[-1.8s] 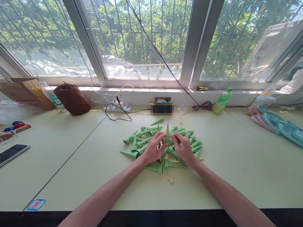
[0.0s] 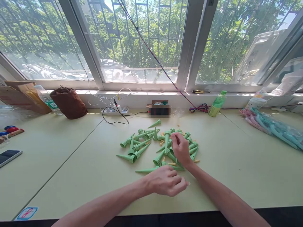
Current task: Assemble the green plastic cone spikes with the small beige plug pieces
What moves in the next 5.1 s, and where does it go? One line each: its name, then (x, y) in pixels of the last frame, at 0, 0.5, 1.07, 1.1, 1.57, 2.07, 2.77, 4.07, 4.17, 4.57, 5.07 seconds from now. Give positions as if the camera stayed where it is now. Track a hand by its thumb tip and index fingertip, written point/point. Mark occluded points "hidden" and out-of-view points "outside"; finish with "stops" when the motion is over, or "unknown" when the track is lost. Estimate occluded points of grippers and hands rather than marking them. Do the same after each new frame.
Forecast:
green plastic cone spike: (167, 140) (173, 133) (162, 139) (162, 139) (165, 140) (163, 143) (165, 140) (166, 141) (166, 142) (167, 139) (163, 139)
small beige plug: (188, 183) (163, 142) hidden hidden hidden hidden (163, 135) hidden hidden hidden hidden
left hand: (185, 182)/(179, 182) (163, 144)/(160, 153) (164, 141)/(161, 143) (164, 142)/(162, 142) (162, 144)/(163, 136) (161, 138)/(159, 149) (163, 144)/(167, 138) (165, 146)/(168, 141) (163, 146)/(168, 138) (161, 140)/(162, 144) (164, 143)/(164, 143)
right hand: (173, 135)/(172, 141) (180, 133)/(177, 136) (168, 140)/(166, 145) (168, 140)/(166, 146) (171, 139)/(169, 143) (169, 140)/(166, 145) (169, 138)/(168, 143) (170, 139)/(169, 145) (170, 139)/(168, 145) (171, 137)/(170, 142) (168, 140)/(168, 145)

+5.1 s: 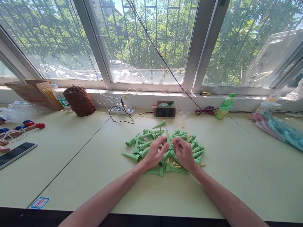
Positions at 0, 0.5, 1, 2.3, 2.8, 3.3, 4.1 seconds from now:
left hand: (169, 144)/(169, 144) (167, 145)/(173, 140) (167, 140)/(165, 149) (164, 145)/(166, 139) (167, 141)/(164, 148) (170, 146)/(168, 147) (169, 145)/(168, 142)

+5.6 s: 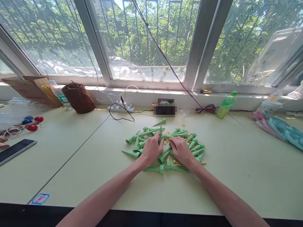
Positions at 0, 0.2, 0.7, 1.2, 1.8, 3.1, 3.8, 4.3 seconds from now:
left hand: (164, 139)/(163, 138) (162, 140)/(161, 133) (159, 138)/(159, 138) (161, 137)/(159, 143) (165, 143)/(165, 141) (166, 144)/(166, 141) (163, 143)/(166, 140) (163, 140)/(163, 135)
right hand: (171, 141)/(167, 144) (171, 141)/(168, 143) (167, 141)/(164, 143) (168, 143)/(164, 144) (168, 139)/(164, 138) (173, 138)/(170, 139) stops

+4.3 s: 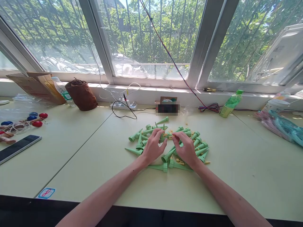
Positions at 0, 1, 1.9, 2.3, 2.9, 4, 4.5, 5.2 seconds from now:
left hand: (166, 139)/(166, 133) (166, 141)/(169, 134) (167, 142)/(171, 135) (168, 143)/(172, 136) (167, 143)/(171, 136) (168, 143)/(172, 137) (168, 143)/(171, 138) (168, 142)/(168, 132)
right hand: (174, 137)/(171, 136) (173, 138)/(170, 137) (171, 140)/(170, 139) (171, 139)/(170, 141) (170, 141)/(169, 140) (171, 140)/(171, 144) (170, 141)/(171, 146) (172, 139)/(171, 141)

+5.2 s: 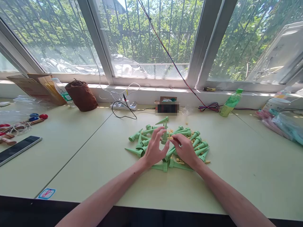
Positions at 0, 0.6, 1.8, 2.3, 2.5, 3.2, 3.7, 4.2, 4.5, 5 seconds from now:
green plastic cone spike: (165, 135) (164, 138) (163, 141) stops
left hand: (168, 142)/(168, 132) (168, 140)/(169, 139) (169, 140)/(170, 141) stops

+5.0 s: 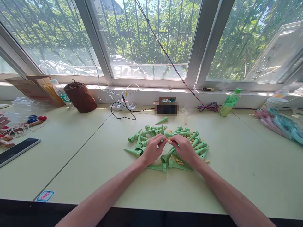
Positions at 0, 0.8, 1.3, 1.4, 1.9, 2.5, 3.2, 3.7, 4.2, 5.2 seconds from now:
left hand: (166, 140)/(168, 143) (167, 141)/(168, 144) (167, 143)/(168, 143) (167, 144)/(168, 143) (166, 143)/(167, 137) (168, 139)/(166, 136) (165, 135)/(166, 138) (165, 135)/(166, 138) (167, 138)/(166, 141) (167, 140)/(166, 143)
right hand: (170, 141)/(170, 144) (170, 141)/(170, 145) (170, 141)/(171, 146) (170, 140)/(171, 146) (169, 140)/(171, 145) (168, 142)/(168, 142) (167, 145)/(166, 146) (166, 146)/(165, 147) (168, 142)/(166, 142) (168, 142)/(168, 146)

